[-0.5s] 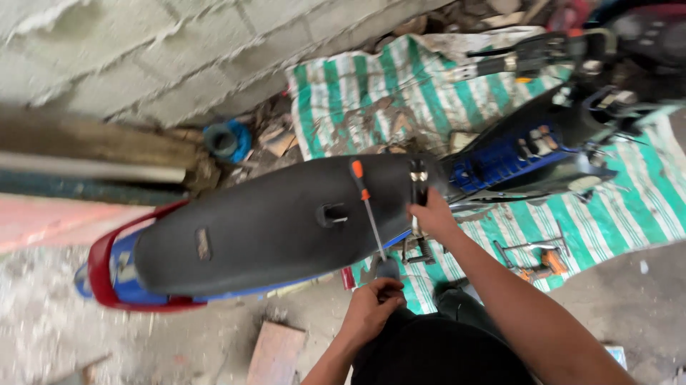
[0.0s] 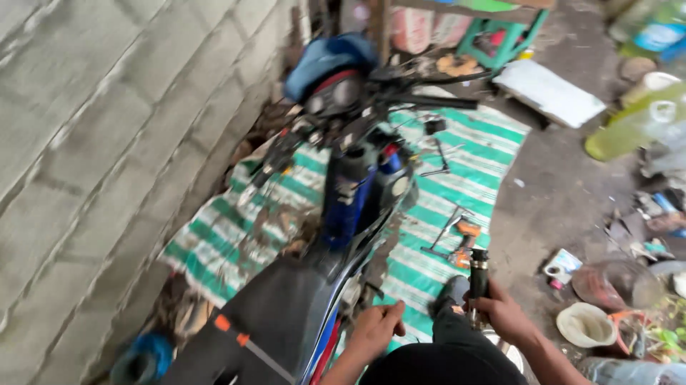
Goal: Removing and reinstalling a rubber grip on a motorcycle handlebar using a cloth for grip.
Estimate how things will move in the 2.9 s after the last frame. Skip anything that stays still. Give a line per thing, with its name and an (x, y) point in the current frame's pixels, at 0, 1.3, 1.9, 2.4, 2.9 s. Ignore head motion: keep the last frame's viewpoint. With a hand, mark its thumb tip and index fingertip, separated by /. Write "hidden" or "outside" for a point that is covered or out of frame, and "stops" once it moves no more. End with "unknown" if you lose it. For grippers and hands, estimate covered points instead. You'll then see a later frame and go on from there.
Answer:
black and chrome handlebar grip: (479, 284) (540, 124) (503, 57) outside outside
left hand: (402, 304)/(402, 334) (555, 120)/(552, 130) (517, 59)/(505, 67) outside outside
right hand: (471, 303)/(468, 285) (630, 209)/(635, 215) (618, 72)/(622, 74) outside outside

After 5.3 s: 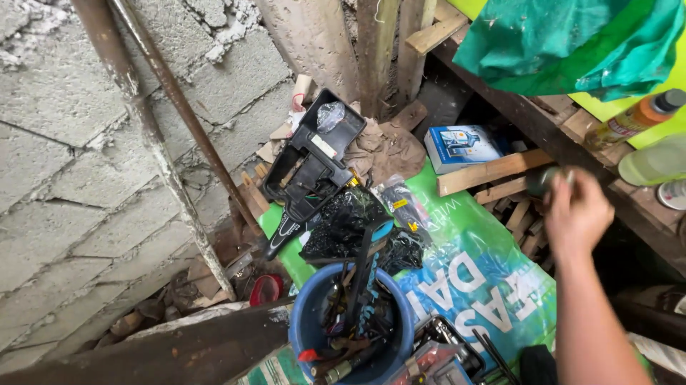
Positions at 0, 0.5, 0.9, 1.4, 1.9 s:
small spray can: (547, 183) outside outside outside outside

